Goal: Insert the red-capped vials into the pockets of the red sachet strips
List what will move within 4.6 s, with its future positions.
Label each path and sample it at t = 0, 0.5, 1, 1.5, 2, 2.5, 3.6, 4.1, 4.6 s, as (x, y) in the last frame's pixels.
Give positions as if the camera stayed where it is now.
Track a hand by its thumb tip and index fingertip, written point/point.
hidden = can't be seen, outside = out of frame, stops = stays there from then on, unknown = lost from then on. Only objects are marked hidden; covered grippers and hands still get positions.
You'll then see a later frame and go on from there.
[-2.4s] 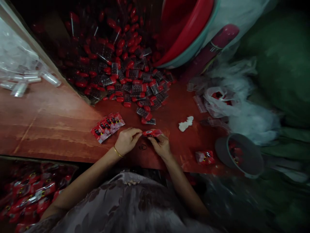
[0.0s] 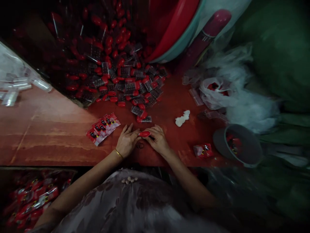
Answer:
red sachet with vial: (144, 134) (129, 133) outside stops
red printed sachet: hidden hidden hidden (114, 121) (117, 125) (113, 119) (115, 123) (120, 124) (117, 126)
red-capped vial: (145, 119) (145, 119) (139, 122) (137, 126) (141, 127) (141, 127) (142, 133) (135, 136) (132, 141)
left hand: (140, 138)/(142, 131) (127, 139)/(129, 135) (85, 125)/(81, 117) (114, 124)/(115, 121) (116, 125)/(118, 122) (114, 123)/(114, 116) (118, 123)/(116, 125) (122, 124)/(122, 124) (120, 123)/(120, 126)
right hand: (143, 136)/(141, 133) (144, 135)/(143, 130) (138, 126)/(143, 118) (138, 128)/(140, 122) (126, 129)/(126, 125) (120, 119)/(119, 128) (141, 136)/(141, 130) (136, 142)/(135, 135) (133, 146)/(132, 139)

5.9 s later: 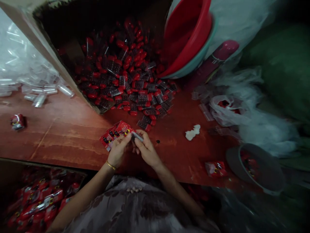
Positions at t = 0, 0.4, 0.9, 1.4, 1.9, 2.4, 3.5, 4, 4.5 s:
red printed sachet: (129, 133) (121, 134) (93, 132) (59, 132) stops
red-capped vial: (137, 137) (129, 137) (98, 132) hidden hidden hidden hidden hidden hidden
red printed sachet: hidden hidden hidden (130, 133) (135, 129) (138, 122) (137, 130) (134, 133) (138, 134)
red-capped vial: hidden hidden (131, 131) (147, 134) hidden hidden (154, 138) (156, 138) (152, 147)
left hand: (132, 136)/(134, 138) (128, 135)/(128, 136) (97, 130)/(100, 131) (131, 134)/(131, 128) (131, 132)/(133, 127) (127, 128)/(125, 126) (138, 127)/(134, 129) (134, 128)/(132, 132) (140, 131)/(139, 132)
right hand: (136, 139)/(135, 136) (133, 140)/(132, 137) (123, 131)/(126, 130) (150, 140)/(144, 139) (137, 130)/(138, 129) (142, 125)/(138, 130) (158, 145)/(159, 139) (157, 142)/(156, 139) (154, 148)/(152, 147)

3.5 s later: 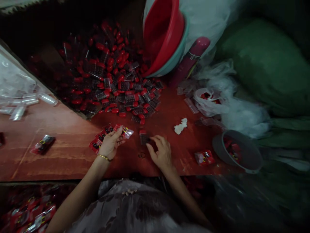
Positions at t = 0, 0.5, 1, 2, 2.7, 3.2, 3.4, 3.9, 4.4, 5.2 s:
red printed sachet: (124, 132) (122, 135) (124, 135) (127, 134) (119, 137) (56, 143) stops
red-capped vial: (143, 137) (145, 137) (140, 146) (141, 144) (128, 140) hidden hidden hidden hidden hidden
red printed sachet: hidden hidden hidden hidden hidden hidden (110, 134) (117, 130) (122, 129) (127, 125)
red-capped vial: hidden hidden hidden hidden hidden (133, 125) (138, 135) (141, 131) (141, 131) hidden
left hand: (124, 129)/(122, 131) (120, 130)/(120, 134) (126, 133)/(127, 133) (135, 139)/(132, 137) (127, 138)/(130, 137) (61, 134)/(68, 132) (107, 133)/(106, 127) (117, 133)/(118, 129) (122, 135)/(125, 127) (124, 127)/(127, 124)
right hand: (148, 144)/(148, 138) (145, 140)/(145, 138) (142, 147)/(141, 147) (142, 145)/(140, 143) (127, 144)/(127, 145) (135, 128)/(134, 121) (138, 138)/(135, 131) (128, 137)/(128, 132) (125, 131)/(126, 134) (129, 127)/(129, 126)

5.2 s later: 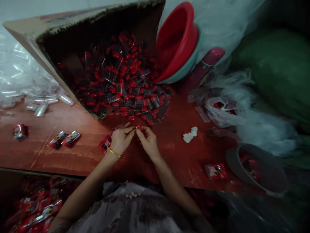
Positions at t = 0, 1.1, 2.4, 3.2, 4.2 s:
red printed sachet: (136, 128) (132, 133) (137, 139) (131, 133) (64, 136)
red-capped vial: hidden (151, 140) (146, 151) (140, 143) hidden
left hand: (133, 130)/(136, 127) (131, 133)/(126, 135) (139, 141)/(137, 139) (139, 138)/(140, 138) (61, 132)/(74, 131)
right hand: (138, 130)/(138, 129) (153, 146)/(152, 139) (152, 153)/(150, 159) (142, 150)/(139, 153) (149, 125)/(155, 119)

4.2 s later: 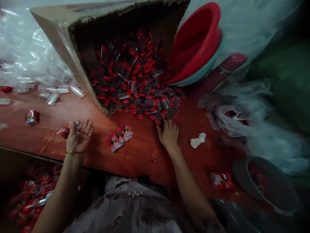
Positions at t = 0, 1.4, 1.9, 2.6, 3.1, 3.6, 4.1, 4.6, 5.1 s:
red printed sachet: (74, 126) (60, 129) stops
red printed sachet: (127, 131) (129, 132) (132, 133) (139, 136) (136, 131) (138, 130) (141, 135) (144, 136) (140, 136)
red-capped vial: (159, 123) (154, 132) (154, 132) (154, 132) (155, 132) (156, 140) (154, 148) (156, 146) (151, 143)
left hand: (73, 122)/(85, 122) (130, 128)/(131, 126) unknown
right hand: (158, 126)/(163, 120) (142, 141)/(140, 139) (142, 137)/(141, 133) (145, 134)/(142, 142) (157, 132)/(159, 128) (160, 142)/(159, 140) (159, 149)/(157, 147) (158, 147)/(157, 144) (152, 144)/(151, 144)

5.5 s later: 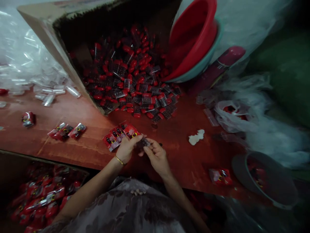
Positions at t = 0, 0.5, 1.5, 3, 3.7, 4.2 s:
red printed sachet: (133, 133) (84, 124) (79, 119) stops
red printed sachet: hidden (126, 128) (136, 128) (137, 131) (142, 136) (141, 132)
red-capped vial: hidden (153, 118) (152, 128) (159, 141) (151, 148) (154, 145)
left hand: (142, 135)/(144, 136) (91, 122)/(95, 124) (133, 129)/(135, 126) (137, 129)/(136, 132) (143, 134)/(145, 135) (148, 141)/(147, 139)
right hand: (144, 146)/(143, 140) (148, 121)/(154, 115) (140, 131)/(140, 129) (156, 143)/(154, 137) (148, 146)/(148, 149) (148, 146)/(148, 146)

